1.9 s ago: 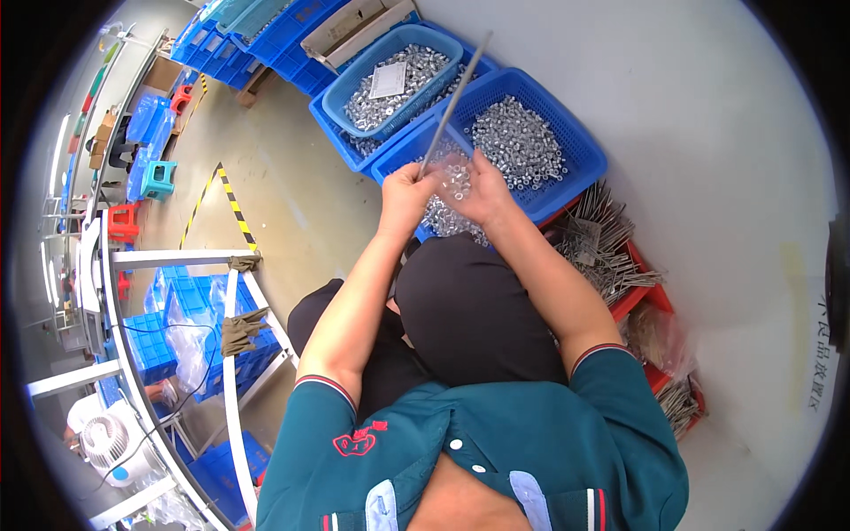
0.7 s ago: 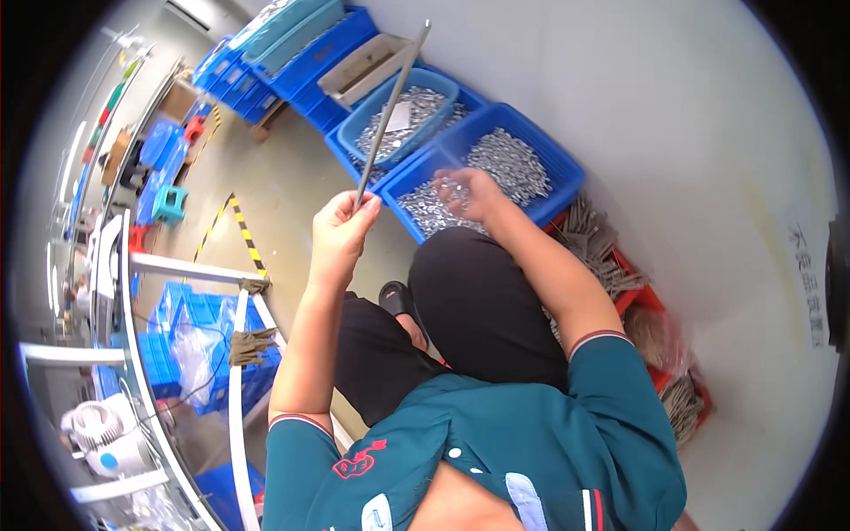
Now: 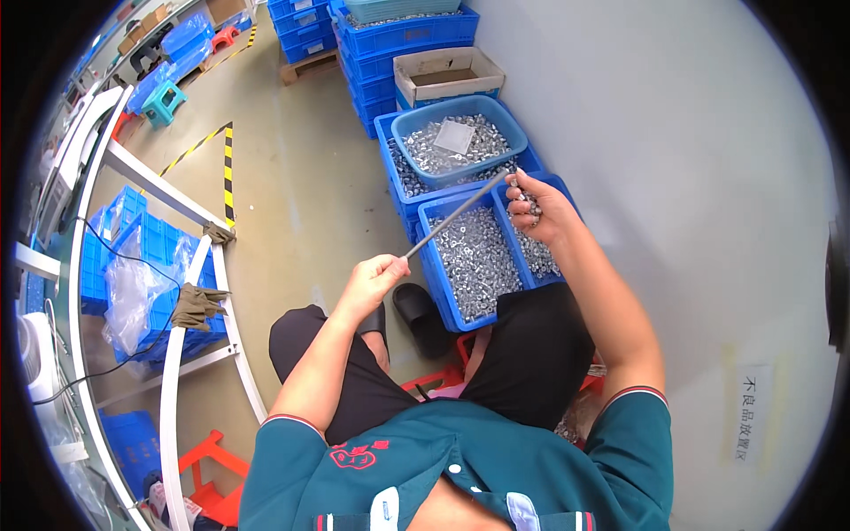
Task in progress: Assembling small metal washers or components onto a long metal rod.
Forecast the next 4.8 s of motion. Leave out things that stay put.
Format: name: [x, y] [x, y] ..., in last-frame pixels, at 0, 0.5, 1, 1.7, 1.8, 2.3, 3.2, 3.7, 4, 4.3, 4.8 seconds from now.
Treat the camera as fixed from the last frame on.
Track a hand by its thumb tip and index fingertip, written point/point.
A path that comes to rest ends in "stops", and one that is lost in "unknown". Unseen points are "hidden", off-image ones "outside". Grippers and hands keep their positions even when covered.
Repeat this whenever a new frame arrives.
handful of small metal washers: [529, 203] [523, 209] [526, 208] [523, 200] [520, 197] [526, 196] [528, 198] [508, 230] [516, 203] [527, 195] [532, 198]
left hand: [406, 263]/[406, 272] [402, 268]/[398, 284] [409, 268]/[402, 281] [412, 269]/[407, 289] [412, 268]/[409, 288] [410, 270]/[405, 289] [407, 264]/[404, 285] [416, 261]/[411, 285] [413, 260]/[408, 283] [406, 267]/[401, 287] [403, 271]/[396, 288]
right hand: [519, 170]/[511, 182] [509, 177]/[503, 185] [511, 183]/[506, 187] [514, 175]/[500, 180] [515, 171]/[500, 177] [523, 169]/[509, 175] [517, 176]/[501, 178] [474, 215]/[469, 218] [508, 181]/[491, 181] [521, 170]/[511, 175] [522, 171]/[513, 179]

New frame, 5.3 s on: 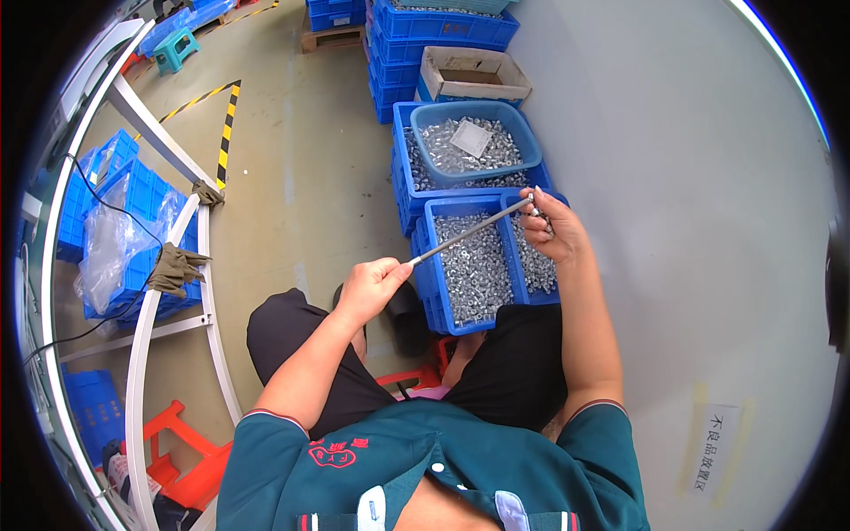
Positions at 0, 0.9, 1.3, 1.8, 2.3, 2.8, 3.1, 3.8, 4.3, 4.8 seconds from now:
long metal rod: [470, 231] [476, 218] [471, 219] [480, 234] [482, 232] [487, 231] [490, 229] [483, 219] [479, 231] [477, 231]
handful of small metal washers: [542, 218] [518, 229] [539, 221] [551, 219] [550, 216] [551, 216] [553, 216] [539, 222] [551, 220] [550, 222]
left hand: [408, 267]/[393, 283] [427, 261]/[416, 283] [419, 260]/[408, 283] [421, 271]/[408, 289] [425, 270]/[413, 291] [438, 271]/[428, 297] [438, 268]/[427, 295] [433, 262]/[423, 288] [421, 267]/[408, 287] [419, 265]/[404, 285]
right hand: [538, 189]/[525, 192] [507, 198]/[497, 204] [529, 202]/[522, 195] [546, 193]/[545, 184] [547, 197]/[550, 187] [548, 189]/[552, 184] [549, 187]/[552, 185] [536, 191]/[527, 193] stops

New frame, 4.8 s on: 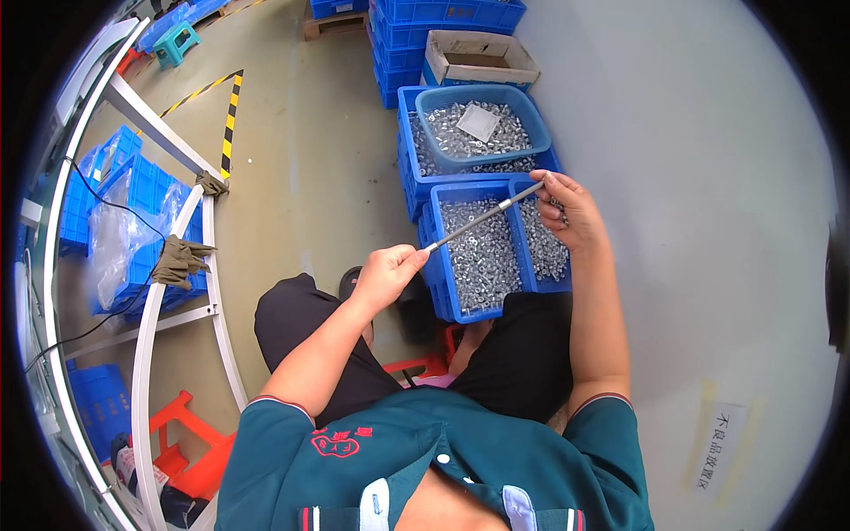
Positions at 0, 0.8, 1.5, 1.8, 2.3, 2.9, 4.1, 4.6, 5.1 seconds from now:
long metal rod: [483, 218] [485, 190] [481, 213] [480, 216] [482, 220] [487, 215] [481, 211] [478, 222] [481, 210]
handful of small metal washers: [559, 210] [518, 215] [551, 201] [552, 210] [563, 220] [559, 211] [555, 199] [548, 216] [555, 211]
left hand: [424, 253]/[409, 273] [437, 234]/[421, 261] [420, 252]/[405, 274] [419, 253]/[406, 273] [419, 251]/[402, 268] stops
right hand: [551, 175]/[536, 175] [512, 191]/[496, 199] [554, 171]/[538, 176] [547, 177]/[526, 180] [550, 191]/[533, 193] [552, 181]/[542, 185] [557, 166]/[542, 175] [524, 188]/[520, 194] [541, 192]/[534, 180]

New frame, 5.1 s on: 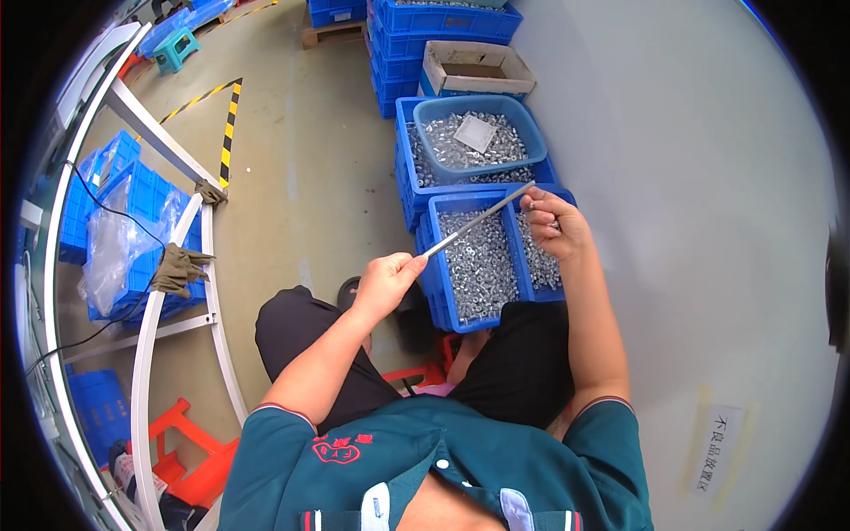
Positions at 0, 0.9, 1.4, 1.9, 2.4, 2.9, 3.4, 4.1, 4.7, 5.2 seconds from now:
long metal rod: [478, 220] [479, 226] [480, 225] [484, 230] [484, 229] [483, 227] [485, 225] [497, 225] stops
handful of small metal washers: [551, 220] [530, 223] [553, 213] [551, 206] [544, 210] [543, 207] [539, 211] [548, 211] stops
left hand: [422, 258]/[405, 279] [426, 261]/[407, 283] [422, 262]/[405, 283] [425, 265]/[406, 284] [427, 264]/[409, 284] [428, 264]/[413, 285] [434, 265]/[423, 288] [452, 263]/[440, 290] stops
right hand: [537, 202]/[530, 190] [519, 191]/[519, 200] [549, 186]/[539, 188] [559, 178]/[543, 184] [547, 175]/[534, 182] [546, 176]/[534, 177] [543, 176]/[533, 174] [553, 174]/[542, 172] [558, 171]/[541, 173] [548, 174]/[535, 177]

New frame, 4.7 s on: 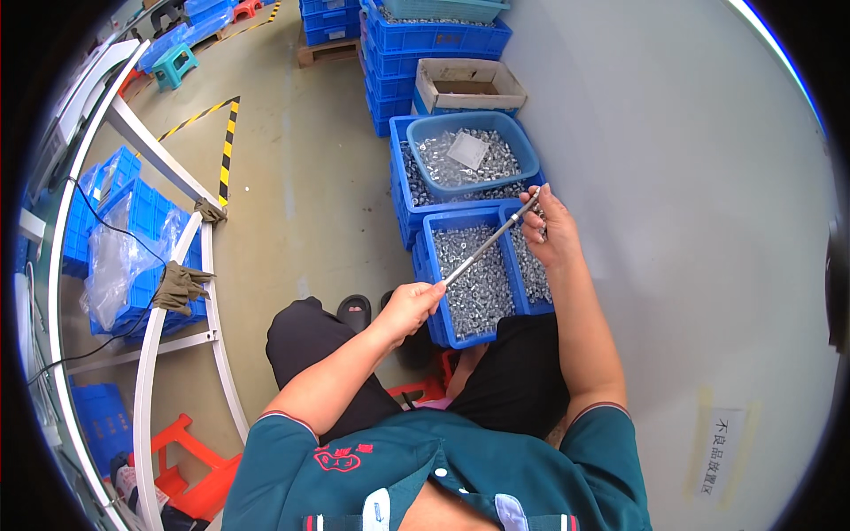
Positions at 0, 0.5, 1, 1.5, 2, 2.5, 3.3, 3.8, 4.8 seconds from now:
long metal rod: [490, 240] [487, 240] [475, 224] [470, 230] [470, 241] [477, 220] [511, 205] [512, 194] [521, 230]
handful of small metal washers: [541, 223] [539, 227] [524, 237] [515, 234] [536, 222] [524, 235] [515, 272] [513, 269] [570, 229]
left hand: [441, 283]/[430, 309] [440, 282]/[428, 309] [430, 271]/[421, 298] [426, 274]/[415, 301] [420, 281]/[407, 307] [426, 272]/[420, 296] [474, 263]/[476, 262] [483, 258]/[482, 261] [468, 267]/[464, 282]
right hand: [548, 186]/[532, 189] [538, 189]/[526, 193] [511, 209]/[507, 220] [511, 213]/[499, 221] [538, 196]/[525, 206] [524, 216]/[510, 220] [495, 255]/[484, 253] [491, 253]/[485, 254] [576, 209]/[566, 210]

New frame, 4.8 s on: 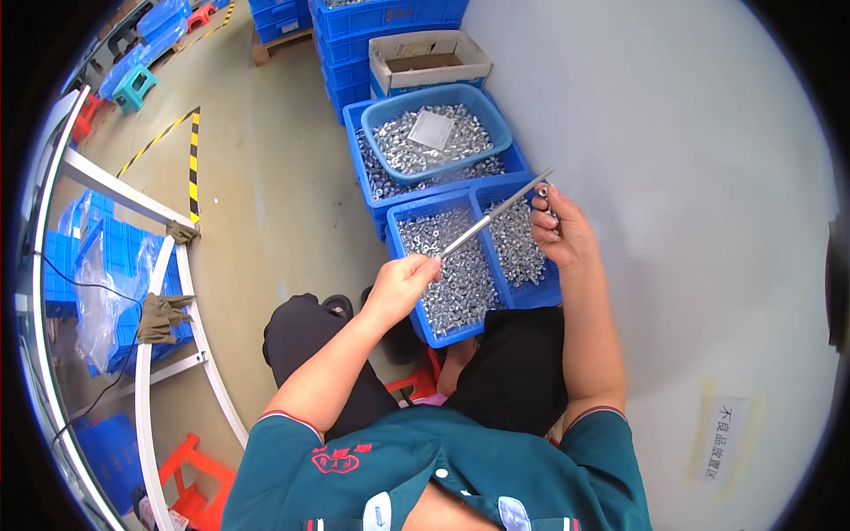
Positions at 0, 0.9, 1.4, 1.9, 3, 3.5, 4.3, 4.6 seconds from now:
long metal rod: [493, 215] [461, 239] [436, 215] [444, 239] [443, 220] [445, 227] [450, 240] [440, 233]
handful of small metal washers: [549, 210] [523, 235] [512, 226] [534, 219] [498, 234] [509, 219] [520, 215] [506, 216]
left hand: [436, 264]/[435, 279] [404, 283]/[385, 301] [380, 268]/[376, 296] [378, 292]/[377, 313] [391, 274]/[388, 301] [390, 277]/[385, 303] [388, 286]/[380, 307] [383, 284]/[376, 305]
right hand: [554, 186]/[542, 189] [507, 207]/[502, 209] [508, 202]/[489, 201] [540, 182]/[521, 190] [490, 200]/[484, 211] [503, 195]/[492, 199] [520, 171]/[505, 189] [502, 175]/[491, 184]

